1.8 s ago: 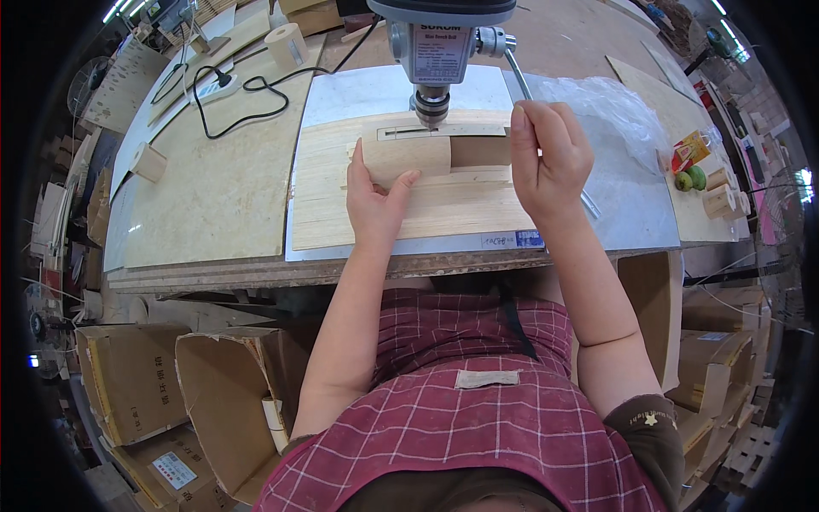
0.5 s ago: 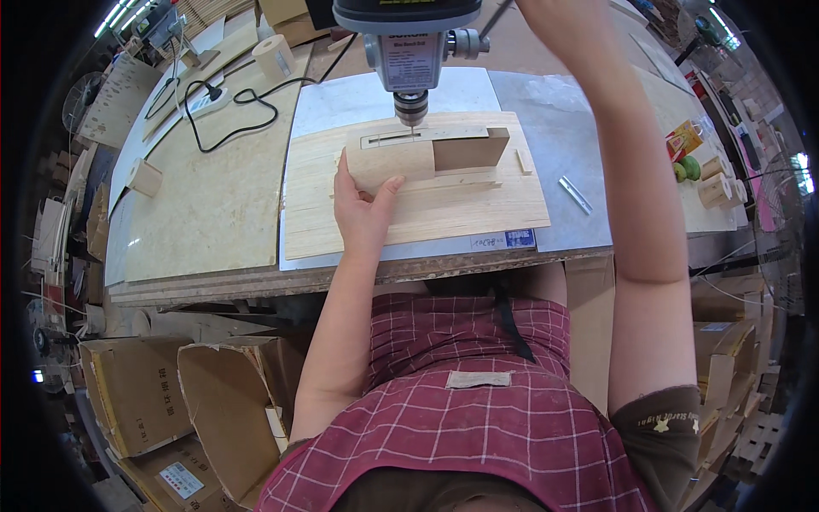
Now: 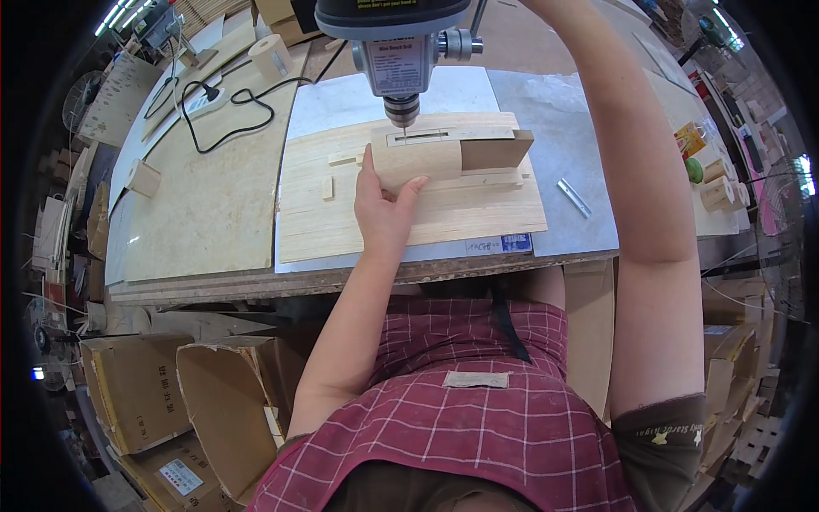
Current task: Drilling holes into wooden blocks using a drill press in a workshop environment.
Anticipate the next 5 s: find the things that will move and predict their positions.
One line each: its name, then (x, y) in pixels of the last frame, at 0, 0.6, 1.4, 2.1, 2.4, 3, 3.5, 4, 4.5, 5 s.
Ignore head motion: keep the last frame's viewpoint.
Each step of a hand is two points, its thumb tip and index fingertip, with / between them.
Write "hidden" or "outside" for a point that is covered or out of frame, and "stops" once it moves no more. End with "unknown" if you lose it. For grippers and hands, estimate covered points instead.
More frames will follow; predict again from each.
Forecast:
grooved wooden cylinder block: (417, 156) (420, 156) (421, 156) (420, 155) (421, 154) (419, 157) (422, 152) (365, 241) (241, 284) (223, 303)
wooden drilling jig with slotted guide: (473, 152) (476, 150) (474, 151) (466, 150) (466, 149) (475, 151) (479, 147) (433, 235) (468, 307) (622, 178)
drill press feed lever with red knob: (481, 10) (493, 23) (496, 90) (487, 94) (487, 91) (487, 3) outside stops
left hand: (422, 181)/(371, 147) (426, 181)/(373, 148) (427, 181)/(376, 146) (428, 179)/(377, 145) (427, 179)/(376, 144) (425, 179)/(373, 146) (427, 178)/(375, 143) (365, 268)/(327, 212) (213, 300)/(203, 271) (208, 323)/(217, 306)
right hand: outside outside (488, 113)/(495, 120) (472, 134)/(475, 130) (471, 137)/(476, 132) outside (494, 142)/(495, 113) (459, 232)/(468, 209) (540, 262)/(543, 249) (659, 171)/(656, 166)

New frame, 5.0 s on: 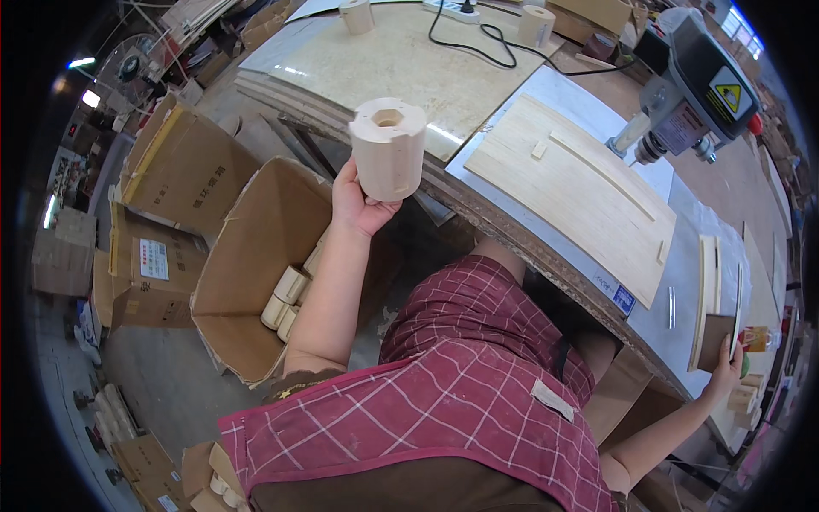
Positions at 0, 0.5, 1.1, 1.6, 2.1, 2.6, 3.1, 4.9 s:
grooved wooden cylinder block: (388, 150) (281, 201) (309, 287) (317, 297) hidden hidden hidden hidden
grooved wooden cylinder block: hidden hidden hidden hidden hidden hidden (550, 451) (674, 442)
wooden drilling jig with slotted guide: (717, 314) (700, 313) (701, 318) (699, 324) (699, 317) stops
left hand: (356, 152)/(382, 146) (264, 209)/(268, 212) (302, 288)/(291, 288) (311, 310)/(303, 300) (312, 270)/(306, 256) (322, 145)/(306, 127) (407, 56)/(397, 24) (580, 78)/(559, 17)
right hand: (729, 339)/(728, 336) (715, 337)/(723, 340) (734, 340)/(743, 340) (730, 370)/(734, 376) (691, 408)/(691, 416) (594, 468)/(593, 472) (537, 448)/(536, 451) (656, 455)/(674, 456)

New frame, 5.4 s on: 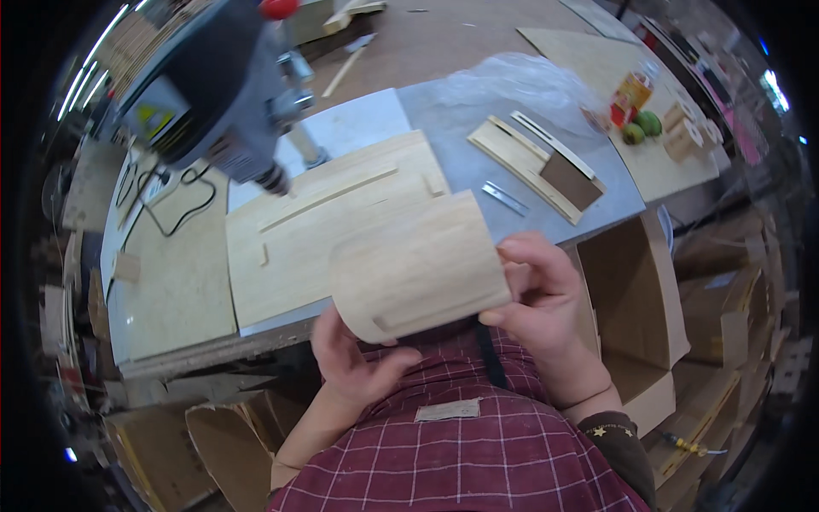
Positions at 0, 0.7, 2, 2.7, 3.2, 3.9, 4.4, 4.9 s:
grooved wooden cylinder block: (420, 268) (324, 287) (279, 284) (301, 270) (332, 250) (323, 208) stops
wooden drilling jig with slotted guide: (543, 166) (543, 166) (389, 236) (386, 239) (394, 232) (377, 187) stops
left hand: (425, 365)/(357, 301) (316, 317)/(276, 280) (272, 310)/(242, 276) (293, 297)/(262, 259) (338, 281)/(286, 243) (330, 232)/(282, 211) stops
right hand: (478, 320)/(500, 251) (495, 204)/(503, 173) (433, 222)/(424, 201) (426, 221)/(422, 198) (427, 223)/(423, 197) (409, 177)/(413, 152) (400, 183)/(405, 157) outside

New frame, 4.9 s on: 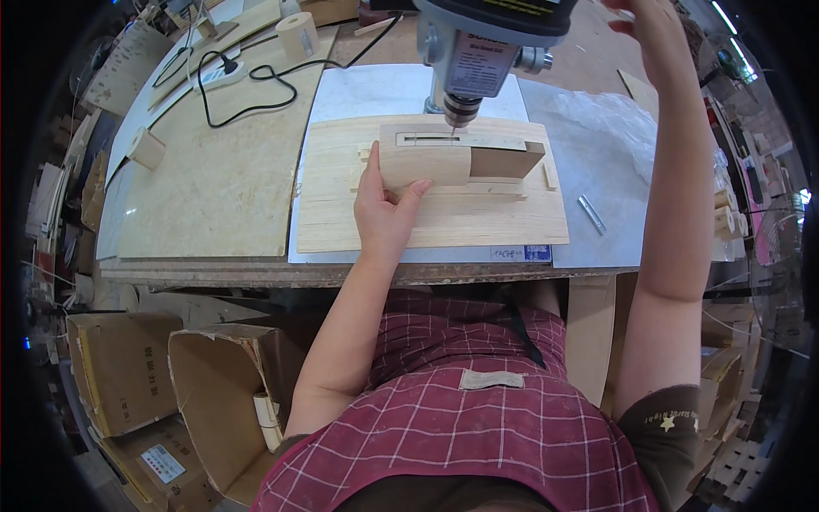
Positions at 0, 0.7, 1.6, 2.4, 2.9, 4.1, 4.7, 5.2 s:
grooved wooden cylinder block: (425, 156) (418, 159) (418, 161) (422, 158) (418, 159) (456, 159) (463, 156) (465, 153)
wooden drilling jig with slotted guide: (482, 160) (476, 161) (475, 161) (480, 160) (479, 161) (509, 163) (519, 169) (516, 158)
drill press feed lever with red knob: hidden (570, 65) (550, 104) (551, 105) (554, 27) (566, 81) (563, 96) (545, 110)
left hand: (427, 184)/(377, 146) (422, 186)/(373, 148) (422, 187)/(374, 149) (425, 184)/(378, 146) (422, 185)/(377, 147) (456, 187)/(406, 146) (469, 179)/(417, 137) (463, 181)/(416, 140)
right hand: outside (580, 44)/(587, 58) (538, 140)/(541, 138) (536, 145)/(541, 142) outside (573, 96)/(578, 110) (579, 126)/(576, 116) (547, 140)/(544, 136)

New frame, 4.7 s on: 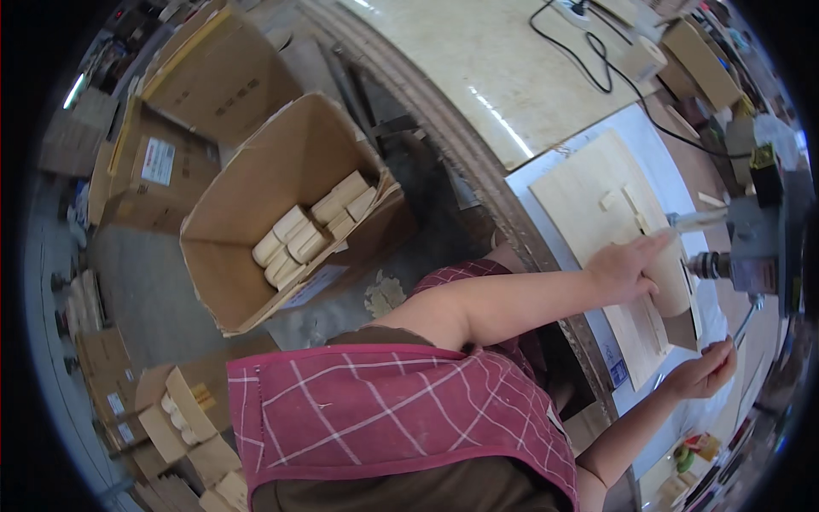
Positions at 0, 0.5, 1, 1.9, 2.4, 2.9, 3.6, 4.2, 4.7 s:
grooved wooden cylinder block: (665, 275) (665, 274) (658, 268) (653, 262) (591, 262) (488, 202) (538, 235) (621, 278) (652, 254)
wooden drilling jig with slotted guide: (678, 323) (681, 314) (675, 307) (671, 304) (615, 315) (589, 296) (600, 327) (631, 316) (664, 297)
drill press feed lever with red knob: (743, 326) (732, 320) (742, 329) (799, 316) stops
left hand: (651, 289)/(660, 230) (645, 284)/(655, 229) (640, 280)/(649, 223) (635, 274)/(645, 219) (551, 264)/(583, 196) (483, 160)/(476, 139) (548, 199)/(540, 168) (608, 287)/(618, 228) (629, 261)/(639, 205)
right hand: (725, 346)/(728, 338) (706, 329)/(707, 325) (706, 324)/(708, 325) (716, 302)/(725, 293) (637, 348)/(651, 336) (627, 344)/(643, 329) (625, 368)/(642, 355) (646, 341)/(661, 332) (664, 316)/(684, 313)

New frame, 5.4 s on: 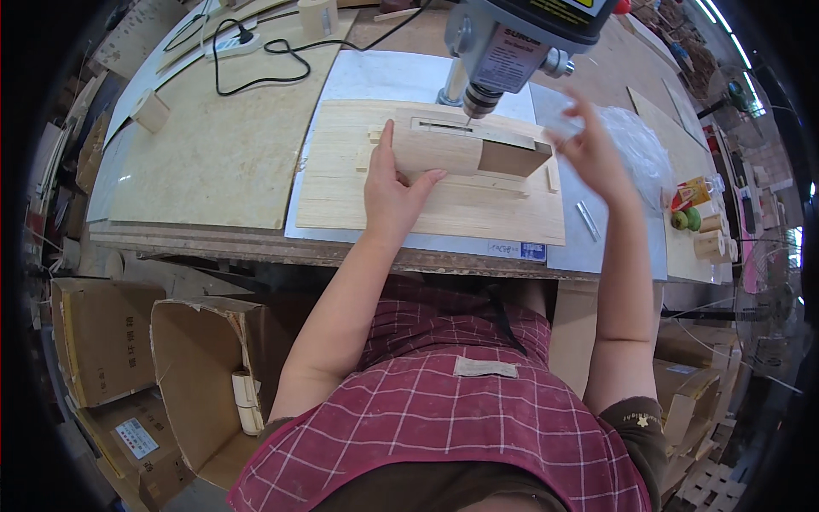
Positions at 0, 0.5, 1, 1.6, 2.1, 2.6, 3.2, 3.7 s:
grooved wooden cylinder block: (438, 146) (432, 143) (432, 145) (431, 146) (430, 145) (431, 146) (456, 149) (463, 149)
wooden drilling jig with slotted guide: (493, 155) (489, 153) (489, 154) (489, 155) (486, 154) (488, 155) (511, 158) (517, 159)
drill press feed lever with red knob: (612, 13) (594, 40) (614, 86) (584, 107) (570, 110) (617, 90) (604, 47) (642, 76)
left hand: (442, 175)/(388, 124) (438, 176)/(385, 125) (439, 175)/(386, 124) (437, 175)/(386, 125) (437, 174)/(385, 124) (436, 176)/(385, 126) (459, 178)/(409, 125) (466, 179)/(415, 127)
right hand: (547, 133)/(564, 98) outside (612, 73)/(607, 91) (564, 132)/(565, 134) (535, 141)/(542, 138) (613, 72)/(610, 79) outside (624, 21)/(619, 41)

